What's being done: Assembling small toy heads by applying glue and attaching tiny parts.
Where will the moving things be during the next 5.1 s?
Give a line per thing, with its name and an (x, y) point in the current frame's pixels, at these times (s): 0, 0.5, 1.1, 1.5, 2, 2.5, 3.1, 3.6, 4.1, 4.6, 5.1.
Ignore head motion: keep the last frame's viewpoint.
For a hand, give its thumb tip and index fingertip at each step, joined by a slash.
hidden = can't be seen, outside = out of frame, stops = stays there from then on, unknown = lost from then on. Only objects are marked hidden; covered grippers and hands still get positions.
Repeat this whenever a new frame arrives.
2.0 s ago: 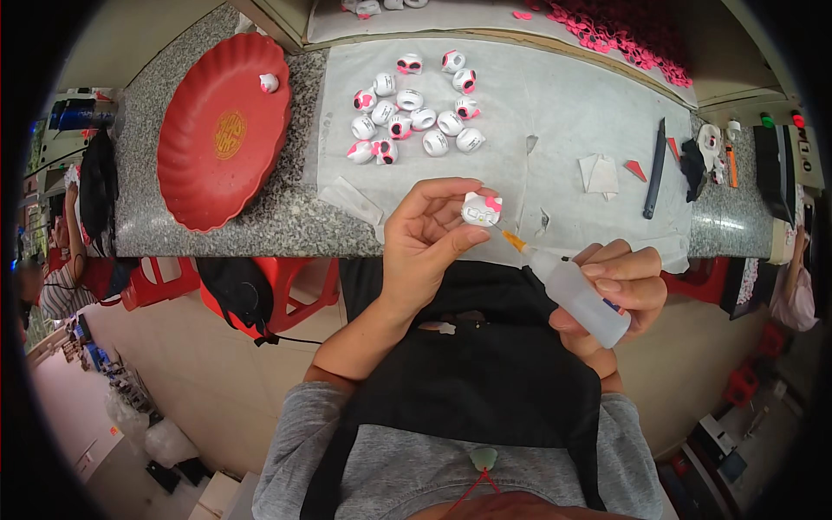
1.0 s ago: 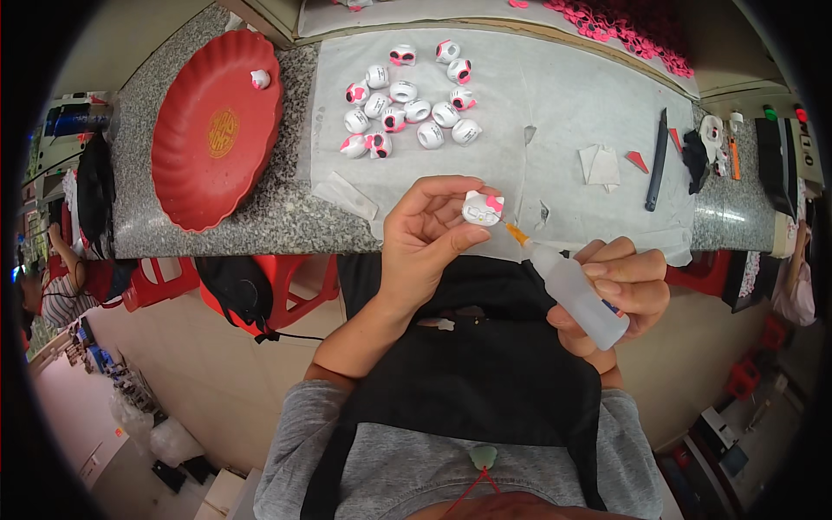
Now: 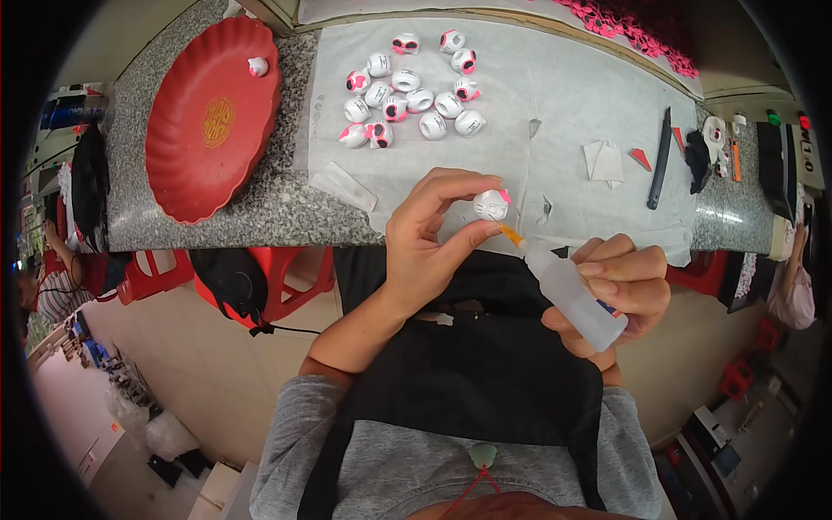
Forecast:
translucent glue bottle with orange nozzle: (576, 299) (619, 242) outside (583, 99) (586, 206) (583, 218) (559, 220) (558, 227) (561, 222) (562, 227) (604, 194)
white cat toy head with pink bow: (490, 204) (451, 173) (423, 160) (454, 161) (487, 182) (494, 186) (495, 198) (506, 220) (506, 204) (507, 222) (499, 156)
tiny pink toy sunglasses: hidden hidden hidden (526, 91) (526, 184) (514, 215) (491, 212) (504, 232) (503, 215) hidden hidden
left hand: (491, 227)/(489, 183) (458, 201)/(442, 151) (434, 187)/(411, 139) (460, 191)/(442, 139) (490, 208)/(479, 159) (490, 204)/(488, 171) (491, 222)/(493, 180) (490, 230)/(502, 204) (492, 222)/(501, 183) (498, 240)/(506, 203) (499, 121)/(518, 108)
right hand: (534, 323)/(598, 291) (580, 243)/(629, 221) outside (545, 89)/(529, 62) (538, 190)/(534, 171) (533, 214)/(542, 204) (515, 213)/(532, 200) (509, 233)/(509, 198) (510, 222)/(510, 188) (511, 236)/(511, 201) (564, 182)/(572, 137)

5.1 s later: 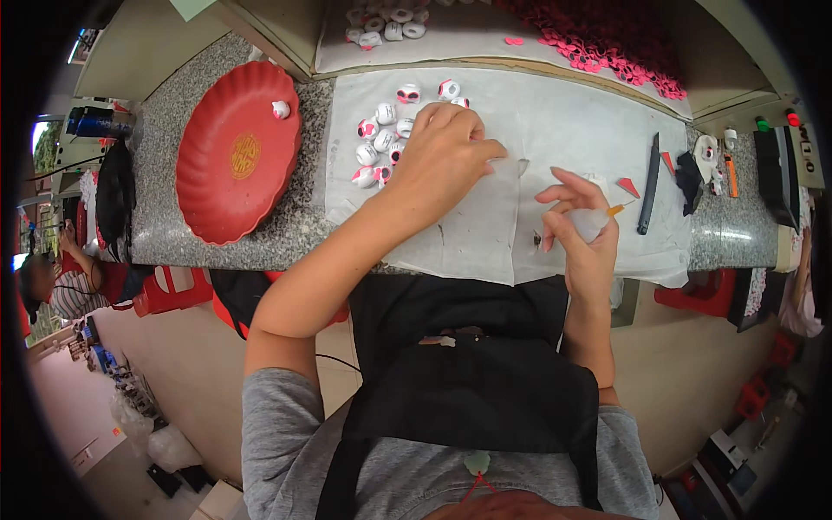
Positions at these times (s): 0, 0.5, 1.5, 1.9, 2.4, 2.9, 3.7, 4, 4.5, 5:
translucent glue bottle with orange nozzle: (586, 224) (589, 230) (567, 312) (559, 311) (563, 315) (559, 317) (558, 314) (567, 306) stops
white cat toy head with pink bow: (485, 195) (479, 147) stops
left hand: (491, 163)/(507, 149) outside (470, 247)/(460, 201) (476, 249)/(464, 204) (474, 249)/(463, 205) (478, 252)/(470, 211) unknown
right hand: (548, 215)/(556, 173) (587, 241)/(599, 198) (528, 333)/(590, 300) (522, 330)/(579, 303) (529, 331)/(584, 309) (525, 336)/(581, 312) (521, 336)/(574, 308) (529, 326)/(586, 300) (516, 324)/(574, 298) (516, 323)/(576, 292)

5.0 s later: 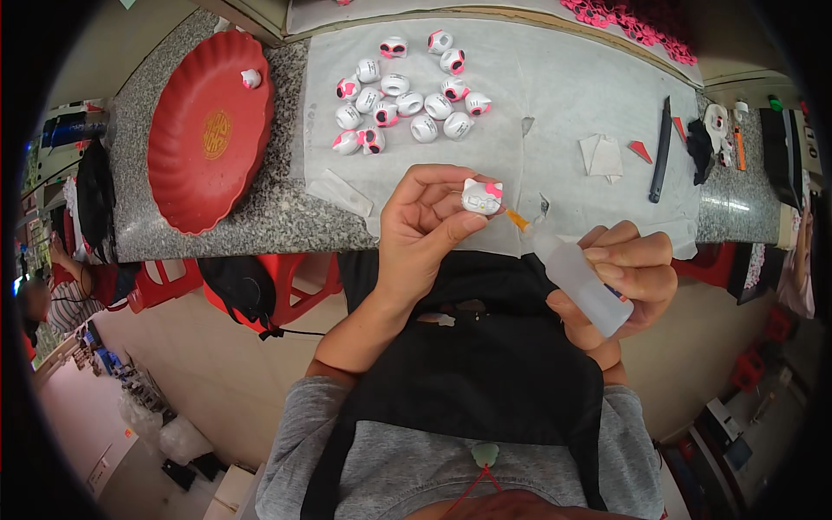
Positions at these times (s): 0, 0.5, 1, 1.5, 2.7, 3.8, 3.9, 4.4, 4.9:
translucent glue bottle with orange nozzle: (582, 283) (629, 137) outside (569, 177) (556, 218) (554, 228) (553, 229) (555, 229) (568, 186)
white cat toy head with pink bow: (482, 196) (399, 150) (400, 156) (456, 169) (493, 205) (504, 223) (501, 218) (502, 225) hidden
tiny pink toy sunglasses: hidden hidden hidden (501, 170) (489, 219) (502, 235) (499, 231) (499, 236) hidden
left hand: (479, 217)/(465, 174) (408, 173)/(385, 131) (400, 178)/(377, 135) (455, 192)/(438, 145) (483, 230)/(485, 192) (491, 239)/(491, 210) (490, 238)/(489, 207) (494, 237)/(488, 201) (471, 153)/(472, 123)
right hand: (528, 306)/(599, 274) (596, 141)/(630, 108) (564, 2)/outside (526, 169)/(526, 165) (503, 228)/(521, 179) (505, 242)/(510, 206) (503, 240)/(506, 205) (507, 242)/(506, 205) (524, 190)/(524, 133)

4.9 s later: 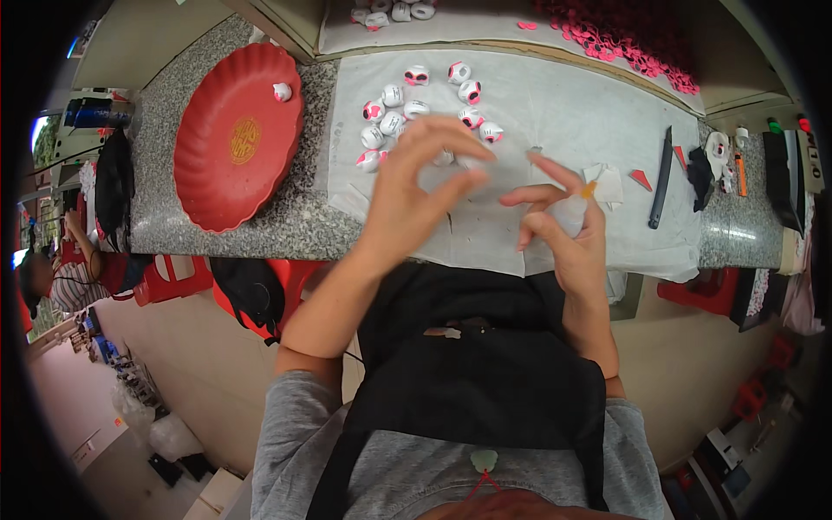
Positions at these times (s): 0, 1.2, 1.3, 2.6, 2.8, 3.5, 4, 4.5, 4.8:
translucent glue bottle with orange nozzle: (569, 212) (608, 280) (603, 287) (572, 310) (571, 312) (568, 307) (612, 147) (567, 24) (578, 45)
white cat toy head with pink bow: hidden (478, 210) (478, 210) (488, 220) (488, 220) (486, 219) (424, 174) (431, 177) (454, 183)
left hand: (483, 179)/(485, 152) (472, 231)/(468, 193) (473, 232)/(467, 191) (485, 242)/(478, 196) (486, 242)/(478, 196) (488, 241)/(485, 200) (430, 197)/(415, 155) (432, 197)/(420, 157) (454, 205)/(442, 160)
right hand: (529, 214)/(531, 162) (577, 287)/(625, 255) (566, 302)/(618, 264) (531, 326)/(589, 303) (534, 335)/(586, 306) (524, 325)/(580, 299) (594, 152)/(610, 134) (563, 30)/(569, 16) (571, 47)/(577, 37)

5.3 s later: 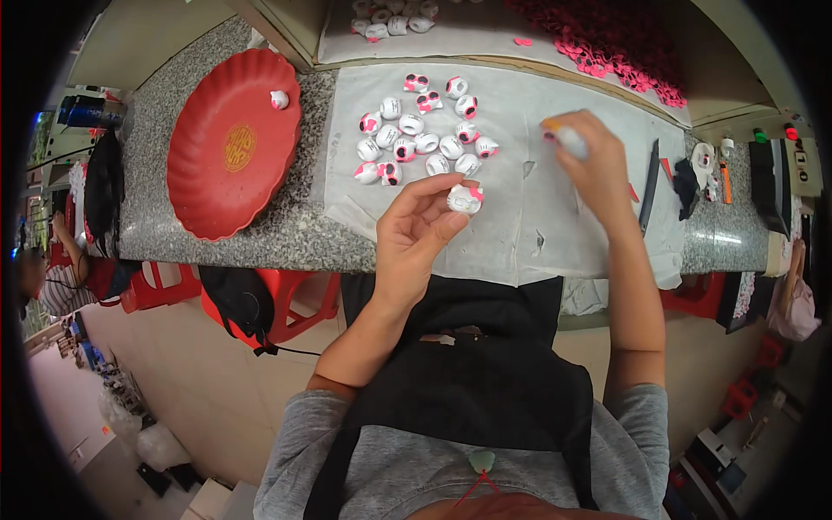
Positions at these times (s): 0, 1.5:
translucent glue bottle with orange nozzle: (572, 142) (555, 233)
white cat toy head with pink bow: (465, 198) (490, 227)
tiny pink toy sunglasses: (550, 136) (495, 237)
left hand: (464, 219)/(457, 177) (486, 245)/(487, 209)
right hand: (560, 147)/(553, 120) (507, 244)/(517, 231)

